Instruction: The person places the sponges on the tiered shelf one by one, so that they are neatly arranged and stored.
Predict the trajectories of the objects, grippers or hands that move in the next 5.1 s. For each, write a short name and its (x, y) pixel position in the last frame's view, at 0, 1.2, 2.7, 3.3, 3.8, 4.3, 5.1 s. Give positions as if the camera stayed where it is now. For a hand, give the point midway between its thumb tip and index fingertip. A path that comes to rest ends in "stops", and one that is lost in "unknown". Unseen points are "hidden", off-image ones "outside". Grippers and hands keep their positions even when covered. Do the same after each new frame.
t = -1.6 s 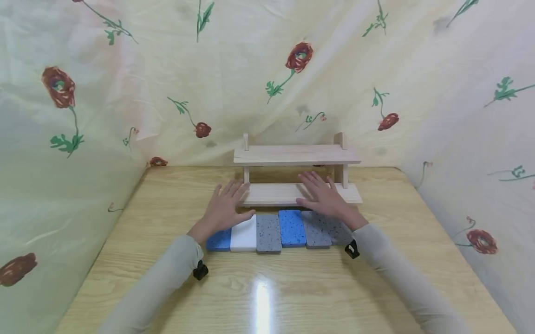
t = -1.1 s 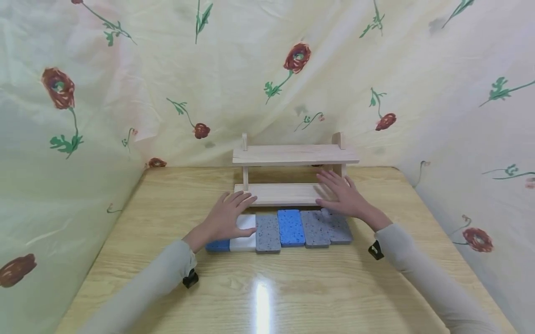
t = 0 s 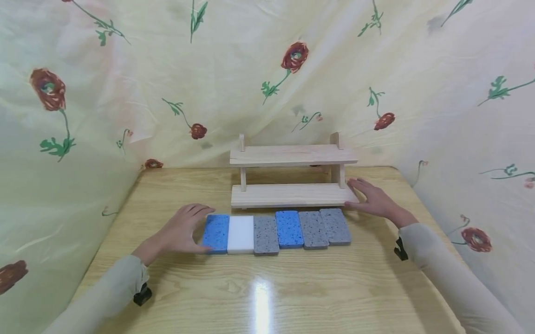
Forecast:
blue speckled sponge: (216, 233) (216, 230) (210, 224) (211, 211) (225, 195) (249, 181) (281, 167)
left hand: (222, 230) (217, 232) (211, 226) (209, 213) (221, 198) (246, 184) (280, 169)

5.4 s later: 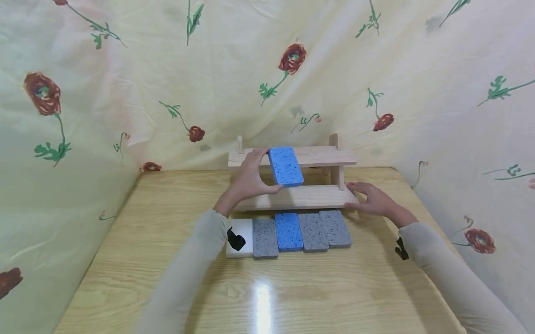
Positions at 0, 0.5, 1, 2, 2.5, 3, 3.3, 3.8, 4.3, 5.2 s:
blue speckled sponge: (286, 166) (299, 164) (312, 158) (320, 151) (320, 150) (324, 149) stops
left hand: (287, 167) (299, 164) (313, 157) (322, 152) (321, 150) (324, 150) stops

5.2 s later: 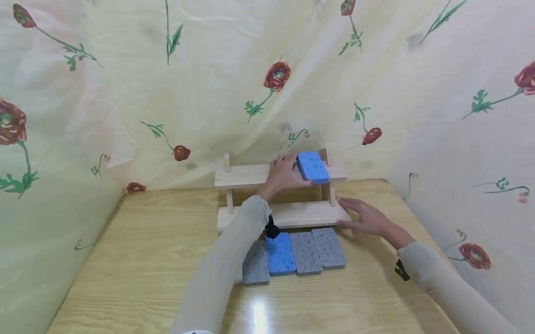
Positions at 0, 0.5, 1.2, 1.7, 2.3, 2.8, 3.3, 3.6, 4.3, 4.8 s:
left hand: (314, 168) (314, 168) (309, 165) (304, 167) (276, 190) (252, 211) (242, 225) (236, 233) (231, 251) (227, 255)

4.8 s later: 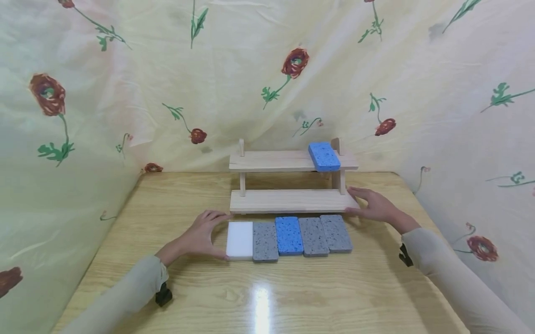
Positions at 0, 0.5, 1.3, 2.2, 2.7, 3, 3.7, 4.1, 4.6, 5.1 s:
white sponge: (240, 239) (240, 239) (240, 240) (237, 239) (238, 238) (238, 236) (237, 227) (238, 223) (239, 213) (247, 196)
left hand: (239, 236) (237, 238) (239, 240) (237, 239) (238, 238) (237, 236) (236, 227) (236, 221) (237, 212) (244, 198)

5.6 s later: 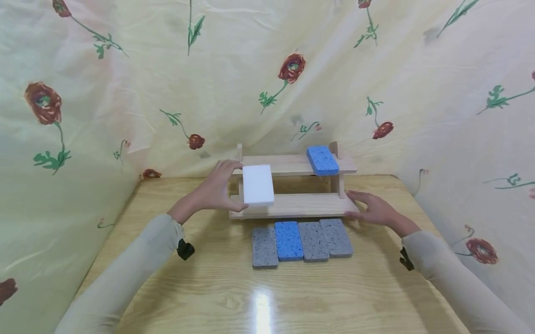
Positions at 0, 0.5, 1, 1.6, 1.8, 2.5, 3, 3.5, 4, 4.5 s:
white sponge: (258, 185) (268, 174) (274, 166) (277, 161) (277, 161) (280, 162) (281, 161) (283, 161) (285, 160) (289, 160)
left hand: (255, 186) (265, 175) (270, 167) (274, 162) (274, 162) (277, 162) (279, 162) (282, 161) (284, 160) (287, 160)

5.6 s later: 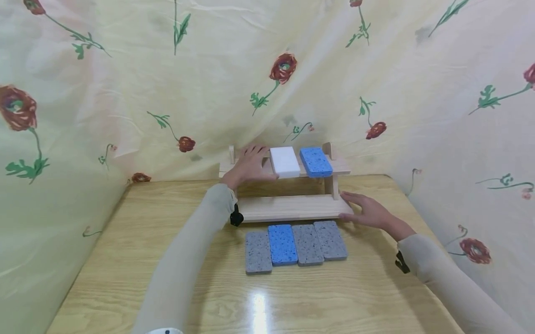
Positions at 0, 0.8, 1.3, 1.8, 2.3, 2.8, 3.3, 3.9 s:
left hand: (283, 162) (284, 162) (284, 162) (282, 162) (278, 163) (272, 174) (268, 190) (266, 209)

